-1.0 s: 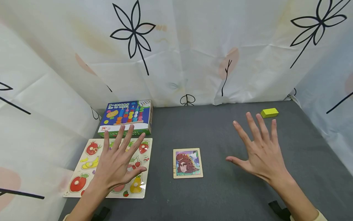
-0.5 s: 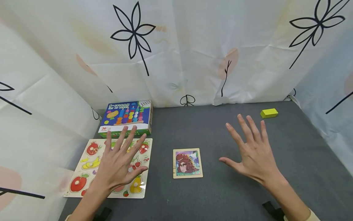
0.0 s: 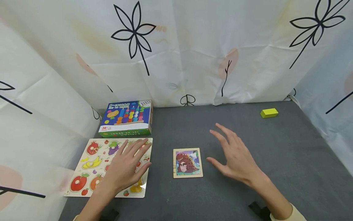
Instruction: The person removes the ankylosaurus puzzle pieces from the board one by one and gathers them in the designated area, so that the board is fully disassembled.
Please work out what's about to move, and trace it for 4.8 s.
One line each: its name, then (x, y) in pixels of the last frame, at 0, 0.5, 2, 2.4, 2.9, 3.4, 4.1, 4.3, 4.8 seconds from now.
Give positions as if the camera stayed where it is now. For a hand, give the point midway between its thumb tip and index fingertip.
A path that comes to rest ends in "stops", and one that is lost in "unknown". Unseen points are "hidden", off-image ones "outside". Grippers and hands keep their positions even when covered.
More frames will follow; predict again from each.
left hand: (150, 155) (166, 169) (179, 175) stops
right hand: (208, 145) (188, 150) (178, 156) (179, 158) (178, 156) stops

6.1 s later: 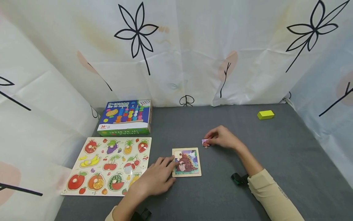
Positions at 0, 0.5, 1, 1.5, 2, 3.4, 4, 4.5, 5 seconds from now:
purple and red edge puzzle piece: (186, 153) (186, 153) (186, 153) (186, 153) (186, 153) (203, 147) (218, 143) (218, 143) hidden
left hand: (176, 172) (178, 172) (185, 173) (185, 175) (185, 176) unknown
right hand: (206, 141) (203, 143) (190, 152) (181, 155) (181, 156) (203, 147) (218, 143) (218, 142) (214, 143)

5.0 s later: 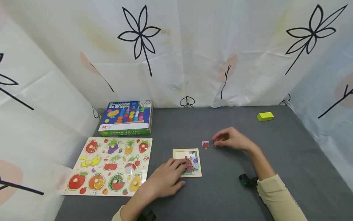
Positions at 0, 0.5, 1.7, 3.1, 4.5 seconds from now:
purple, green and white corner puzzle piece: (194, 155) (194, 155) (192, 155) (224, 146) (231, 144)
left hand: (187, 175) (192, 176) (194, 178) stops
right hand: (215, 144) (201, 151) (191, 156) (225, 144) (227, 143)

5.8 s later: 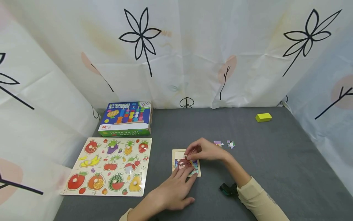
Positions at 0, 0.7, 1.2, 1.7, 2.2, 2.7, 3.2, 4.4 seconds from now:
blue and red edge puzzle piece with dinosaur face: (180, 163) (179, 163) (180, 161) (192, 159) (207, 159) stops
right hand: (187, 158) (177, 162) (177, 161) (192, 157) (205, 157) (206, 156) (202, 156) (185, 160)

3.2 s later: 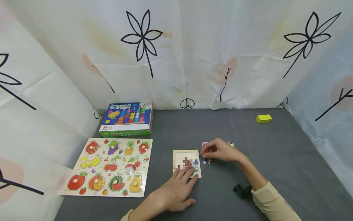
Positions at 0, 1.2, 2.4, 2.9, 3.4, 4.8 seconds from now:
dark red center puzzle piece: (187, 163) (187, 163) (199, 160) (213, 159) (220, 159) hidden
right hand: (202, 157) (186, 161) (199, 157) (214, 157) (220, 156) (201, 160)

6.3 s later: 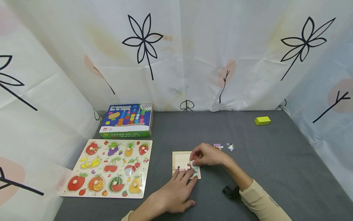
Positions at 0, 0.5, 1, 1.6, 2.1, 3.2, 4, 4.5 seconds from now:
blue and white edge puzzle piece: (194, 164) (193, 164) (201, 164) (225, 160) (234, 161) stops
right hand: (192, 164) (193, 164) (201, 163) (226, 158) (234, 159) (224, 159) (190, 169) (179, 170)

